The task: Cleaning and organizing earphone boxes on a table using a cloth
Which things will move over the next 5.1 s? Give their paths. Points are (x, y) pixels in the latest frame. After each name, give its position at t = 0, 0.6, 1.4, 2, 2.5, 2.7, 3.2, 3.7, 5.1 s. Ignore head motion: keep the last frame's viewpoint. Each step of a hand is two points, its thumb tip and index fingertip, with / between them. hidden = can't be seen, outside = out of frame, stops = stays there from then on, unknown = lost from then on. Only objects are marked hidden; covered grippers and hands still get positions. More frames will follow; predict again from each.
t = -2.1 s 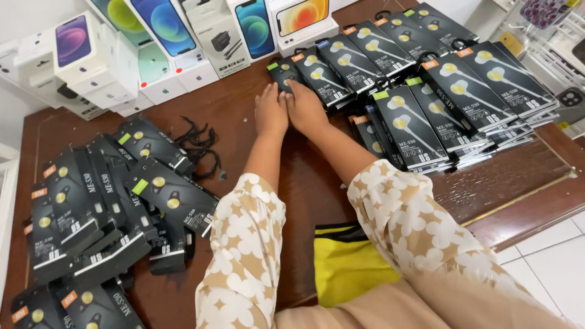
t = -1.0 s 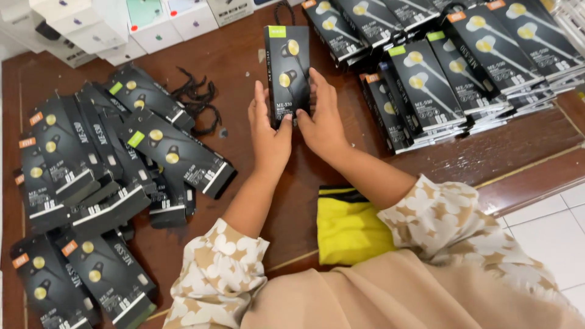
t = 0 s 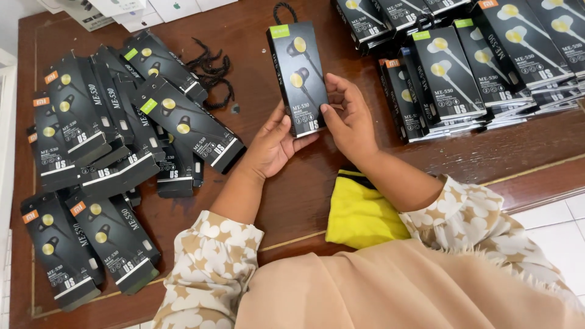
black earphone box with green tag: (298, 80) (306, 79) (321, 87) (331, 98) (326, 111) (325, 117) (323, 126) (311, 107) (351, 99)
black braided cord handle: (284, 10) (309, 7) (355, 29) (377, 48) (356, 104) (352, 115) (362, 136) hidden hidden
left hand: (289, 118)/(290, 90) (281, 114)/(281, 90) (314, 133)/(278, 87) (315, 141)/(295, 89) (319, 140)/(303, 88) (312, 140)/(302, 89) (304, 136)/(300, 95) (290, 122)/(262, 80) (310, 138)/(307, 131)
right hand: (325, 107)/(330, 75) (317, 111)/(340, 73) (301, 125)/(321, 84) (370, 82)/(372, 51) (359, 137)/(350, 73) (352, 131)/(343, 85) (355, 109)/(349, 105) (332, 120)/(336, 91) (403, 68)/(380, 56)

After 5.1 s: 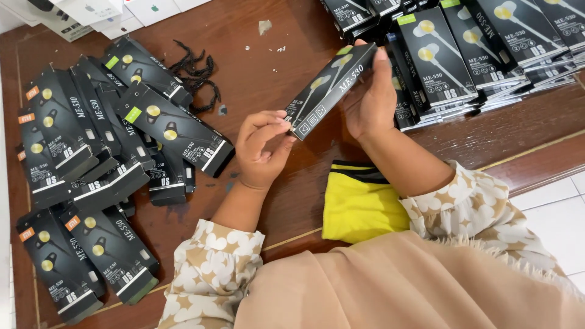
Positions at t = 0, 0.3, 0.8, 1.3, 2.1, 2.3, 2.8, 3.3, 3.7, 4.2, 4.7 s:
black earphone box with green tag: (331, 90) (328, 88) (304, 73) (296, 83) (286, 74) (284, 72) (285, 78) (294, 90) (289, 94) (290, 90) (286, 95)
black braided cord handle: hidden hidden hidden hidden (268, 14) (266, 5) (274, 15) (308, 52) (302, 70) (311, 77) (297, 100)
left hand: (291, 134)/(287, 127) (292, 132)/(287, 125) (293, 124)/(287, 117) (282, 125)/(277, 114) (285, 121)/(262, 89) (284, 122)/(262, 87) (279, 122)/(262, 87) (271, 117)/(265, 90) (263, 118)/(260, 93) (270, 115)/(251, 82) (281, 116)/(256, 86)
right hand: (383, 52)/(359, 42) (350, 63)/(346, 59) (302, 107)/(300, 79) (324, 87)/(291, 101) (315, 103)/(302, 84) (309, 106)/(300, 86) (302, 102)/(299, 88) (309, 91)/(307, 80) (315, 93)/(319, 68) (316, 95)/(320, 79) (305, 109)/(309, 96)

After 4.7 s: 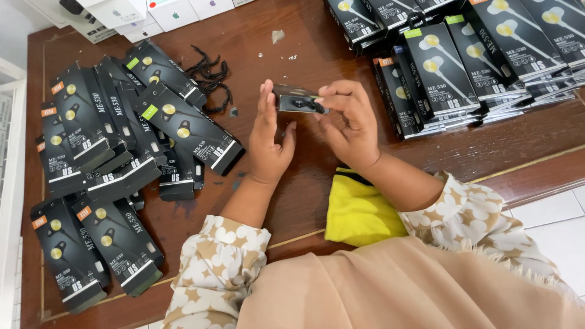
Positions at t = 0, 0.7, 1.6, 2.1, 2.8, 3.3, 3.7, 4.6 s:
black earphone box with green tag: (298, 100) (292, 99) (287, 92) (285, 91) (289, 96) (280, 101) (285, 76) (303, 79)
black braided cord handle: (308, 104) (317, 118) (317, 115) hidden hidden (236, 74) (262, 13) (319, 19)
left hand: (292, 120)/(271, 90) (288, 121)/(292, 120) (286, 119)/(291, 124) (282, 118)/(287, 123) (281, 120)/(284, 122) (253, 114)/(222, 99) (277, 113)/(265, 92) (276, 114)/(271, 89)
right hand: (316, 112)/(320, 100) (313, 117)/(313, 98) (300, 127)/(321, 78) (313, 108)/(316, 84) (327, 93)/(317, 87) (303, 122)/(305, 97) (309, 107)/(314, 76) (315, 101)/(324, 75)

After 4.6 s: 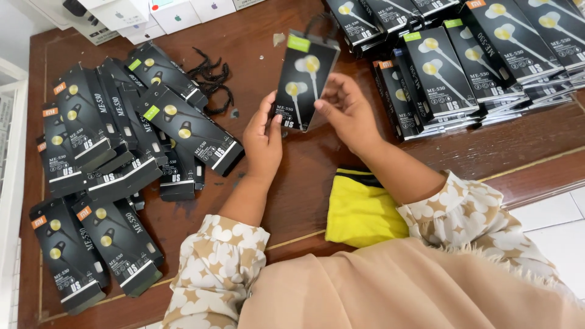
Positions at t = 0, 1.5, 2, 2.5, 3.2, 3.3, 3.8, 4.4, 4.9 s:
black earphone box with green tag: (305, 80) (282, 102) (282, 104) (286, 106) (286, 102) (285, 96) (299, 98) (289, 98) (288, 96)
black braided cord handle: (322, 22) (325, 113) (327, 119) (329, 111) hidden hidden hidden (299, 98) (294, 95)
left hand: (279, 114)/(274, 90) (287, 117)/(290, 90) (286, 118)/(299, 94) (281, 123)/(297, 94) (295, 124)/(273, 98) (290, 117)/(274, 104) (294, 120)/(296, 115) (291, 118)/(288, 120) (289, 115)/(285, 120)
right hand: (317, 102)/(326, 76) (313, 120)/(315, 98) (314, 119)/(317, 96) (332, 114)/(330, 74) (318, 114)/(313, 100) (313, 116)/(303, 108) (317, 110)/(304, 111) (324, 103)/(329, 73) (302, 119)/(303, 112)

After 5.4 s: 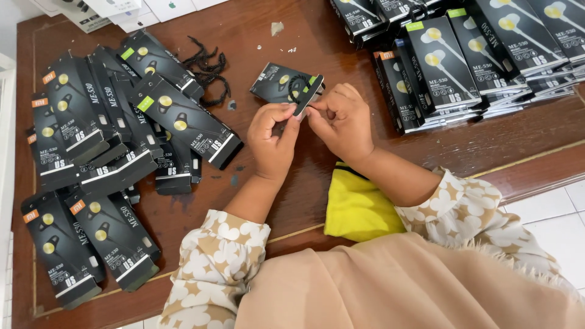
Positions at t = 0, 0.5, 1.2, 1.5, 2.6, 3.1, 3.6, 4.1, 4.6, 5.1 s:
black earphone box with green tag: (286, 88) (287, 88) (296, 87) (295, 83) (286, 84) (286, 80) (284, 99) (281, 94) (275, 84) (270, 92)
black braided cord handle: (298, 87) (296, 89) (298, 91) hidden hidden hidden (260, 132) (226, 52) stops
left hand: (297, 112)/(294, 113) (295, 113)/(293, 112) (295, 114)/(295, 95) (298, 115)/(271, 80) (300, 112)/(295, 101) (294, 112)/(293, 90) (244, 92)/(246, 93) (171, 95)/(207, 62) (234, 92)/(203, 78) (296, 118)/(295, 77)
right hand: (306, 108)/(311, 105) (301, 110)/(307, 106) (299, 110)/(315, 70) (303, 108)/(307, 79) (308, 103)/(316, 104) (302, 106)/(307, 102) (301, 128)/(301, 66) (292, 133)/(299, 74) (307, 106)/(334, 52) (304, 111)/(314, 68)

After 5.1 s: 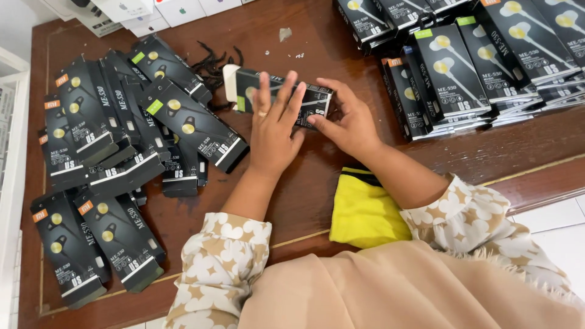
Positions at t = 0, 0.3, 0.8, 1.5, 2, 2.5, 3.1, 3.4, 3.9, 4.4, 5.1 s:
black earphone box with green tag: (279, 99) (278, 102) (280, 104) (276, 89) (293, 89) (291, 97) (285, 111) (286, 112) (288, 114) (287, 116) (292, 111)
yellow cloth with black trim: (367, 210) (367, 210) (367, 210) (367, 210) (367, 210) (367, 210) (386, 216) (387, 205) (361, 147) (340, 99) (375, 183)
left hand: (304, 125)/(304, 84) (296, 126)/(293, 83) (298, 127)/(301, 89) (278, 124)/(297, 88) (297, 125)/(288, 87) (292, 133)/(305, 109) (286, 149)/(306, 129) (286, 151)/(307, 132) (283, 152)/(299, 129) (277, 155)/(297, 131) (281, 146)/(286, 116)
right hand: (312, 118)/(323, 75) (315, 115)/(313, 87) (318, 118)/(316, 88) (326, 115)/(319, 92) (317, 120)/(321, 91) (322, 126)/(323, 122) (361, 233)/(347, 197) (359, 185)/(356, 172) (320, 129)/(315, 116) (309, 70)/(303, 66) (327, 177)/(316, 169)

